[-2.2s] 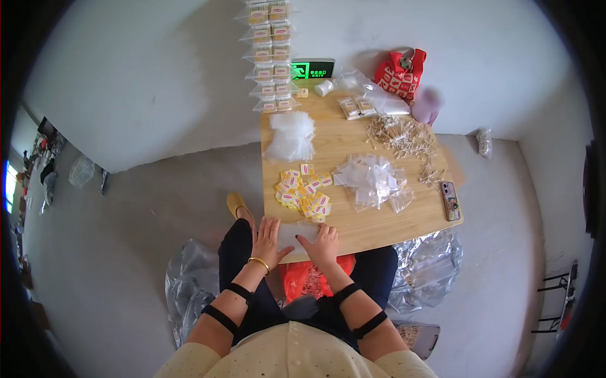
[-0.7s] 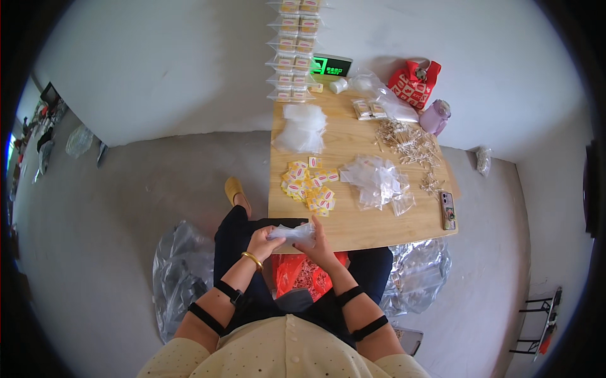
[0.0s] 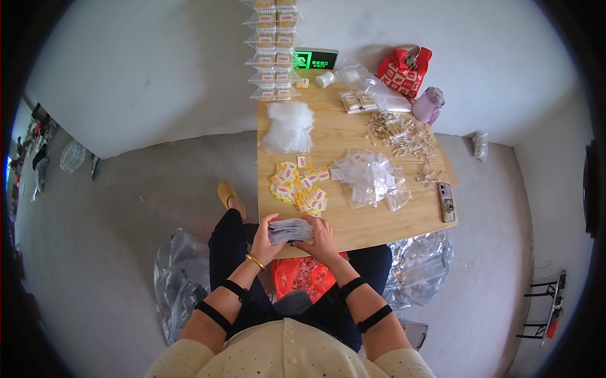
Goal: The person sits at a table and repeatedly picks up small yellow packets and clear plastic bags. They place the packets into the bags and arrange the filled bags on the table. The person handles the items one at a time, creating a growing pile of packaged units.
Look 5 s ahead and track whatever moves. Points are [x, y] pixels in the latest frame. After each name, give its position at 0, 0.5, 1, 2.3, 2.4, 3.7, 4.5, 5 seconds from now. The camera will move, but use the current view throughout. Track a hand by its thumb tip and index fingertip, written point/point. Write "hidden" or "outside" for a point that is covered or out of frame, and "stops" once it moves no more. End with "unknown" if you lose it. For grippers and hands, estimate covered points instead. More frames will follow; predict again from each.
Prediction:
stack of clear plastic bags: [290, 231] [288, 228] [293, 219] [293, 111] [293, 111] [292, 106] stops
small clear plastic bag: hidden hidden hidden hidden hidden [348, 172] [303, 236] [278, 228]
left hand: [287, 240]/[277, 216] [281, 239]/[270, 212] [282, 219]/[275, 202] [284, 105]/[271, 96] [281, 103]/[269, 97] [312, 214]/[303, 197] [300, 248]/[299, 247] [279, 236]/[279, 218]
right hand: [296, 244]/[306, 216] [295, 239]/[304, 217] [304, 219]/[311, 214] [302, 106]/[314, 101] [304, 105]/[315, 101] [337, 185]/[338, 182] [318, 231]/[316, 233] [341, 211]/[344, 205]

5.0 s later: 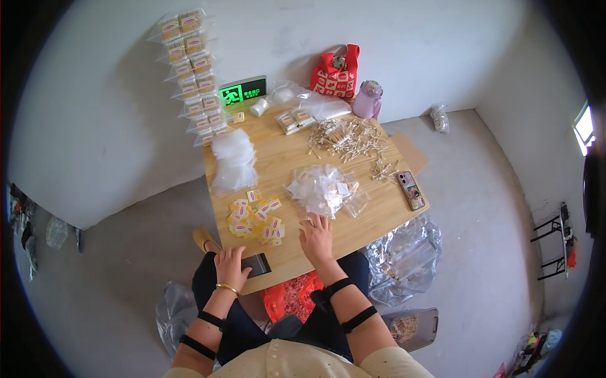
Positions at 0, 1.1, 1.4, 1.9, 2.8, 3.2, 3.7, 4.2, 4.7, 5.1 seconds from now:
small clear plastic bag: [313, 209] [270, 258] [271, 261] [271, 258] [247, 260] [256, 257] hidden hidden hidden hidden
small clear plastic bag: hidden hidden [357, 204] [357, 204] [357, 204] [369, 210] [292, 244] [257, 257] [256, 262] [256, 262]
left hand: [251, 270]/[245, 254] [274, 264]/[272, 255] [275, 268]/[274, 270] [269, 269]/[261, 275] [244, 266]/[235, 248] [261, 265]/[254, 246] [274, 252]/[275, 253] [245, 251]/[236, 246] [266, 277]/[255, 253] [272, 266]/[255, 238]
right hand: [303, 232]/[304, 226] [280, 259]/[283, 259] [280, 260]/[280, 260] [286, 249]/[286, 251] [296, 225]/[303, 219] [348, 230]/[355, 217] [304, 245]/[306, 235] [271, 258]/[274, 249] [303, 239]/[308, 230] [333, 206]/[334, 195]

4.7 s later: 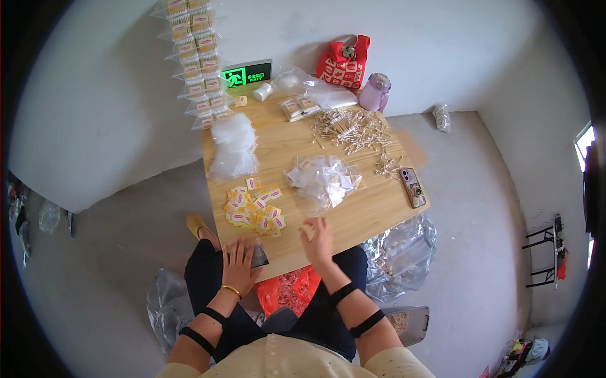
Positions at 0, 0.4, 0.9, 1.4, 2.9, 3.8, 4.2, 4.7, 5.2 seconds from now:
small clear plastic bag: hidden [338, 184] [312, 199] [278, 234] [263, 235] [262, 250] [257, 253] hidden hidden
small clear plastic bag: hidden hidden hidden hidden hidden hidden hidden [336, 188] [299, 215]
yellow and white label: hidden hidden hidden [273, 235] [276, 233] [280, 243] [265, 210] hidden hidden
left hand: [262, 269]/[252, 244] [270, 258]/[253, 229] [279, 228]/[260, 209] [261, 233]/[264, 232] [250, 235]/[253, 233] [254, 249]/[256, 234] [271, 270]/[255, 240] [284, 257]/[266, 223] [282, 231]/[279, 221]
right hand: [302, 232]/[308, 222] [334, 198]/[336, 187] [318, 210]/[311, 208] [299, 236]/[289, 236] [276, 232]/[275, 231] [284, 256]/[285, 249] [264, 222]/[267, 216] [329, 196]/[336, 186] [311, 218]/[302, 215]

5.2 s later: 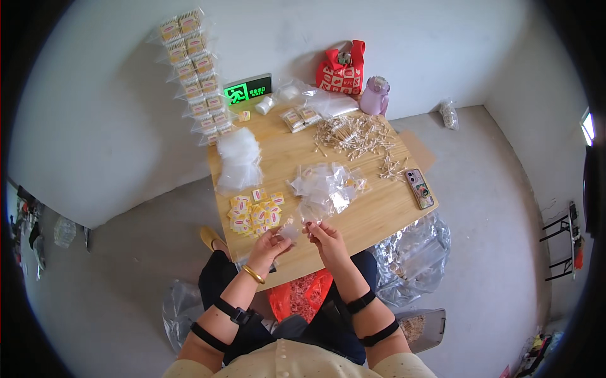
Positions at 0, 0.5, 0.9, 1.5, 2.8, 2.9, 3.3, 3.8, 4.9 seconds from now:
small clear plastic bag: [301, 222] [293, 236] [280, 239] [266, 254] [264, 260] [264, 260] [264, 260] hidden hidden
yellow and white label: [289, 232] [282, 236] [278, 239] [273, 230] [276, 234] [279, 235] [269, 223] hidden hidden
left hand: [285, 239]/[283, 229] [280, 249]/[281, 250] [276, 243]/[278, 237] [259, 225]/[255, 223] [275, 279]/[255, 241] [275, 279]/[257, 240] [275, 280]/[257, 241] [290, 260]/[274, 232] [245, 268]/[237, 259]
right hand: [313, 224]/[304, 222] [314, 224]/[308, 221] [297, 224]/[290, 223] [304, 229]/[301, 228] [280, 232]/[286, 226] [280, 231]/[285, 224] [281, 236]/[271, 226] [345, 202]/[345, 199] [333, 219]/[336, 212]

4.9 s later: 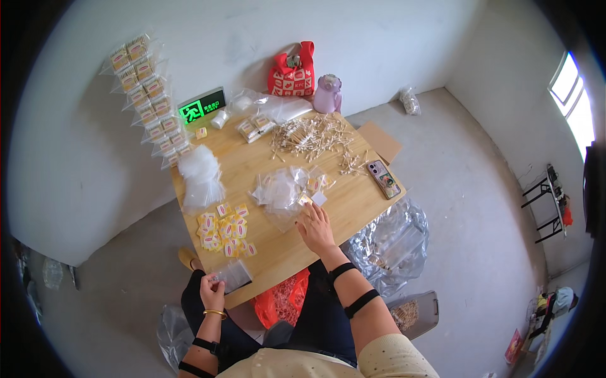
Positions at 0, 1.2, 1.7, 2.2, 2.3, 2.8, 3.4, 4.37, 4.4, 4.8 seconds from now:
small clear plastic bag: [304, 201] [244, 267] [226, 273] [233, 275] [233, 275] [233, 275] [233, 275] hidden hidden hidden
small clear plastic bag: hidden hidden hidden hidden hidden hidden [296, 182] [240, 240] [239, 241] [242, 257]
yellow and white label: [303, 200] [250, 261] [242, 240] hidden hidden hidden hidden hidden hidden hidden
yellow and white label: [319, 198] [319, 198] [319, 198] [311, 214] [306, 224] [271, 266] [249, 251] hidden hidden hidden
yellow and white label: hidden hidden hidden hidden hidden hidden hidden [248, 244] [247, 244] [244, 259]
left hand: [223, 284]/[214, 276] [248, 271]/[244, 274] [216, 276]/[217, 271] [248, 300]/[229, 275] [248, 298]/[228, 270] [251, 298]/[228, 265] [258, 298]/[237, 266] [255, 251]/[245, 234] [254, 251]/[244, 234] [251, 267]/[248, 252]
right hand: [299, 223]/[301, 216] [257, 262]/[255, 260] [250, 239]/[246, 234] [314, 232]/[318, 216] [310, 244]/[312, 226] [278, 265]/[279, 261] [287, 198]/[288, 193] [266, 249]/[262, 250] [266, 251]/[262, 252] [259, 261]/[261, 266]

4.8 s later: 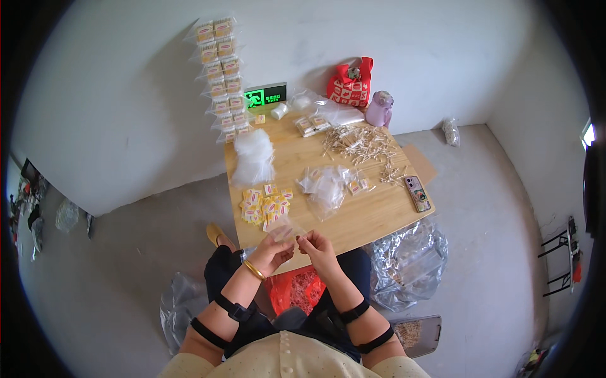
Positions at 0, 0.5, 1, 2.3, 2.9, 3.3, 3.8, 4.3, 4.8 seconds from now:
small clear plastic bag: [284, 230] [301, 239] [295, 243] [303, 225] [297, 218] [283, 224] [256, 237] [267, 255] [267, 256]
yellow and white label: [285, 232] [298, 240] [293, 246] [296, 227] [294, 220] [286, 226] [279, 239] [289, 230] [289, 230]
left hand: [291, 240]/[290, 228] [287, 244]/[283, 229] [282, 242]/[275, 223] [283, 220]/[284, 223] [292, 210]/[285, 210] [275, 219]/[275, 219] [244, 233]/[247, 234] [260, 260]/[254, 254] [268, 265]/[244, 245]
right hand: [299, 237]/[300, 242] [289, 256]/[289, 259] [311, 238]/[307, 242] [320, 232]/[316, 228] [308, 227]/[303, 218] [297, 230]/[289, 229] [288, 235]/[286, 238] [291, 245]/[293, 238] [274, 261]/[284, 239]

